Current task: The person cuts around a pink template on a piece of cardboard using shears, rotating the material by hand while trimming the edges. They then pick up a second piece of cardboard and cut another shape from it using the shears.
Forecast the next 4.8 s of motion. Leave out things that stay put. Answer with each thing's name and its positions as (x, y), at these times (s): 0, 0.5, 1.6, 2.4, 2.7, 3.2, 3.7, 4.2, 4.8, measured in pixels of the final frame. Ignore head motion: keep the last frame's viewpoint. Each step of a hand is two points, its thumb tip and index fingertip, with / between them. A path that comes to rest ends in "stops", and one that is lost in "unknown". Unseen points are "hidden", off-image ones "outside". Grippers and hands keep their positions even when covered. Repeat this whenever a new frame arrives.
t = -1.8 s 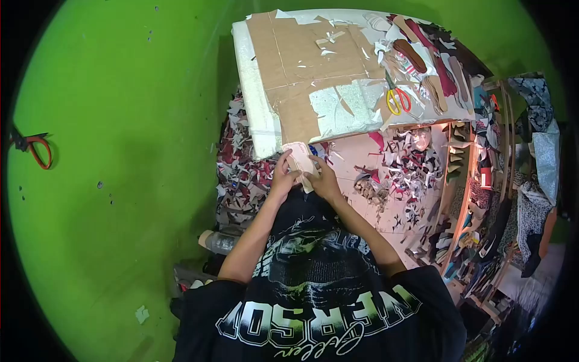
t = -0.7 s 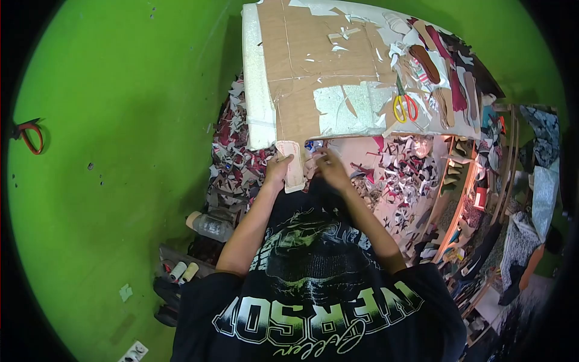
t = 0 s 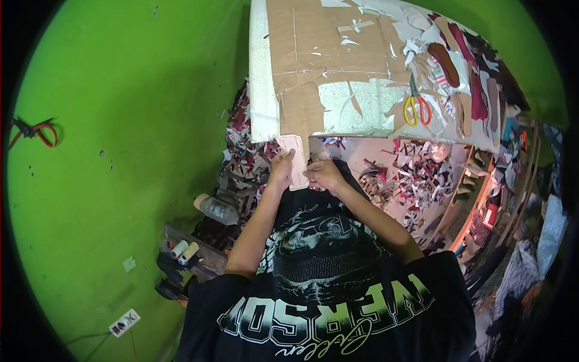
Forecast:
pink insole template with cardboard backing: (294, 162) (293, 166) (294, 157) (293, 154) (294, 155) (292, 156) (291, 156) (289, 157) (272, 148)
shears with yellow and orange handles: (415, 100) (415, 100) (417, 105) (321, 141) (318, 141) (313, 139) (310, 136) (304, 128) (286, 126)
left hand: (293, 151)/(297, 149) (292, 146)/(297, 147) (293, 143)/(294, 141) (290, 137)/(293, 134) (291, 138)/(294, 135) (290, 140)/(292, 136) (290, 141)/(293, 137) (291, 140)/(294, 137) (258, 134)/(259, 128)
right hand: (304, 175)/(305, 173) (301, 178)/(305, 177) (419, 120)/(420, 110) (325, 146)/(324, 146) (325, 146)/(325, 148) (321, 132)/(323, 150) (315, 136)/(323, 144) (307, 126)/(318, 130) (295, 149)/(286, 135)

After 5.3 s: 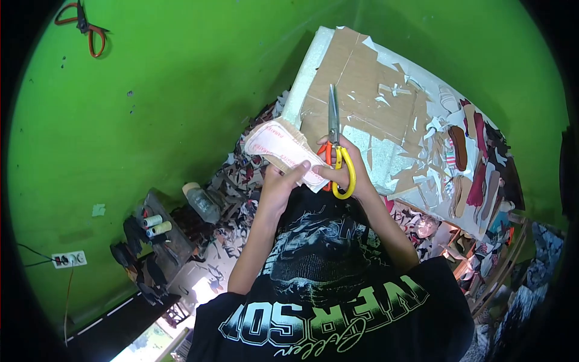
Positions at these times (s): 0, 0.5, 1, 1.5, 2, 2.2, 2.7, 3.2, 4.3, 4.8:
pink insole template with cardboard backing: (286, 154) (259, 165) (286, 179) (283, 174) (271, 173) (268, 178) (265, 184) (262, 175) (289, 162) (297, 167)
shears with yellow and orange handles: (336, 148) (338, 185) (377, 173) (375, 185) (344, 210) (342, 210) (340, 215) (347, 214) (352, 215) (352, 213)
left hand: (304, 161)/(301, 152) (277, 158)/(267, 144) (314, 182)/(300, 158) (315, 176)/(292, 147) (301, 165)/(277, 141) (300, 168)/(273, 145) (296, 173)/(269, 150) (300, 175)/(279, 151) (324, 189)/(313, 155) (324, 197)/(318, 159)
right hand: (315, 170)/(322, 146) (323, 211)/(327, 183) (338, 190)/(356, 162) (334, 207)/(355, 166) (326, 246)/(344, 208) (330, 232)/(344, 210) (340, 240)/(342, 216) (340, 241)/(348, 214) (346, 235)/(355, 219) (344, 233)/(356, 212)

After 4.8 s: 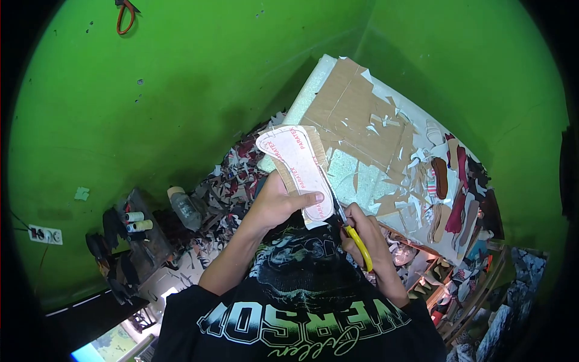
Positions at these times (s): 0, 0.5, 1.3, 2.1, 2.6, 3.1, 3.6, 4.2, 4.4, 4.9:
pink insole template with cardboard backing: (299, 172) (303, 177) (323, 213) (361, 238) (382, 255) (429, 238) (417, 233) (432, 190) (444, 174) (444, 156)
shears with yellow and orange handles: (344, 220) (333, 216) (340, 246) (375, 252) (433, 252) (464, 253) (460, 248) (455, 221) (463, 208) (463, 195)
left hand: (322, 200)/(318, 168) (318, 206)/(318, 174) (322, 246)/(340, 215) (358, 265)/(373, 240) (375, 283)/(394, 253) (404, 246)/(406, 223) (434, 235)/(431, 227) (448, 187)/(443, 179) (459, 172)/(454, 167) (461, 161)/(456, 158)
right hand: (335, 238)/(347, 219) (319, 232)/(335, 215) (328, 260)/(339, 246) (360, 264)/(376, 251) (413, 258)/(426, 245) (449, 247)/(461, 243) (447, 244)/(459, 236) (448, 229)/(452, 220) (463, 218)/(456, 210) (458, 200)/(461, 200)

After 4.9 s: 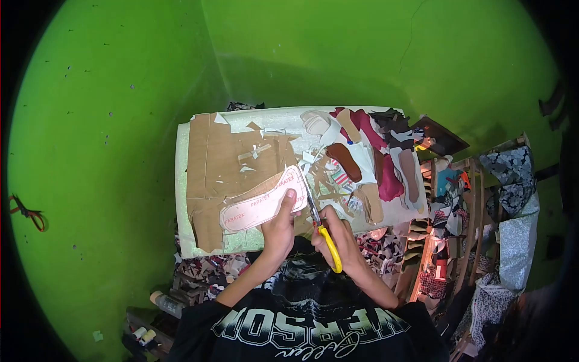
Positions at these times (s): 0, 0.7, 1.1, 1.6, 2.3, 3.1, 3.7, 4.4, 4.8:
pink insole template with cardboard backing: (264, 203) (275, 194) (274, 196) (290, 205) (294, 177) (300, 179) (298, 181) stops
shears with yellow and orange handles: (318, 221) (333, 210) (336, 215) (355, 211) (333, 237) (327, 238) (322, 239) (320, 235) (320, 231)
left hand: (289, 192)/(289, 185) (303, 192)/(301, 182) (302, 201)/(302, 188) (316, 224)/(319, 207) (297, 197)/(297, 180) (301, 196)/(297, 175) (297, 197)/(291, 175) (301, 201)/(299, 182) (305, 203)/(306, 185)
right hand: (305, 238)/(322, 223) (326, 223)/(337, 213) (326, 233)/(336, 218) (328, 222)/(345, 207) (321, 274)/(330, 233) (325, 258)/(329, 240) (330, 255)/(322, 243) (309, 252)/(323, 236) (314, 243)/(324, 231)

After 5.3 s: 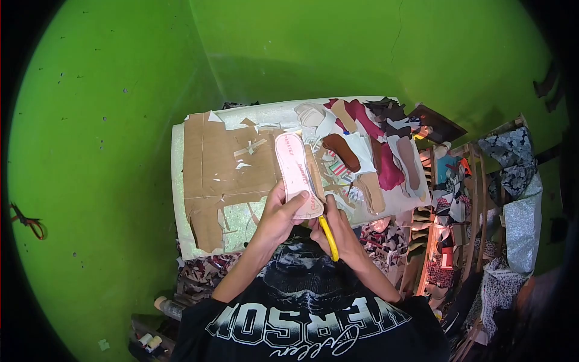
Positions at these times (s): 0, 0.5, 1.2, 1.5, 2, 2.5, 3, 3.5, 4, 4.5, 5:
pink insole template with cardboard backing: (298, 175) (301, 178) (308, 181) (309, 182) (302, 185) (297, 199) (302, 208) (299, 210) (298, 216) (298, 222) (301, 225)
shears with yellow and orange handles: (320, 213) (324, 208) (329, 202) (328, 201) (344, 191) (332, 202) (321, 212) (320, 212) (328, 214) (337, 216) (341, 216)
left hand: (304, 190)/(304, 178) (309, 194)/(309, 177) (316, 197)/(310, 171) (315, 201)/(312, 174) (308, 197)/(295, 171) (287, 173)/(287, 165) (298, 175)/(298, 166) (301, 178)/(303, 170) (307, 185)/(310, 176) (311, 190)/(316, 182) (315, 194)/(319, 185)
right hand: (305, 231)/(322, 203) (305, 222)/(321, 195) (313, 213)/(323, 195) (318, 208)/(322, 189) (321, 207)/(330, 189) (311, 224)/(323, 203) (311, 233)/(319, 203) (310, 239)/(326, 207) (312, 247)/(335, 212) (322, 246)/(341, 212) (337, 238)/(345, 215)

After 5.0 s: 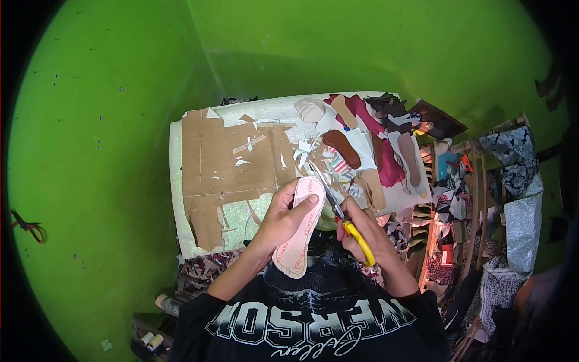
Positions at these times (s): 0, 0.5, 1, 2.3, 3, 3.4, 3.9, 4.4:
pink insole template with cardboard backing: (301, 227) (301, 229) (290, 232) (279, 194) (291, 190) (304, 189) (293, 201) (294, 207)
shears with yellow and orange handles: (342, 217) (344, 217) (356, 224) (323, 201) (316, 211) (311, 214) stops
left hand: (316, 195)/(320, 186) (319, 199)/(323, 189) (319, 208)/(325, 198) (283, 170)/(287, 167) (275, 182)/(279, 181) (284, 186)/(283, 187) (276, 198)/(275, 184) (278, 195)/(282, 200)
right hand: (338, 239)/(346, 217) (343, 240)/(347, 219) (360, 245)/(362, 223) (322, 211)/(335, 193) (302, 217)/(307, 197) (317, 189)/(320, 182) (305, 193)/(301, 179) (307, 194)/(294, 178)

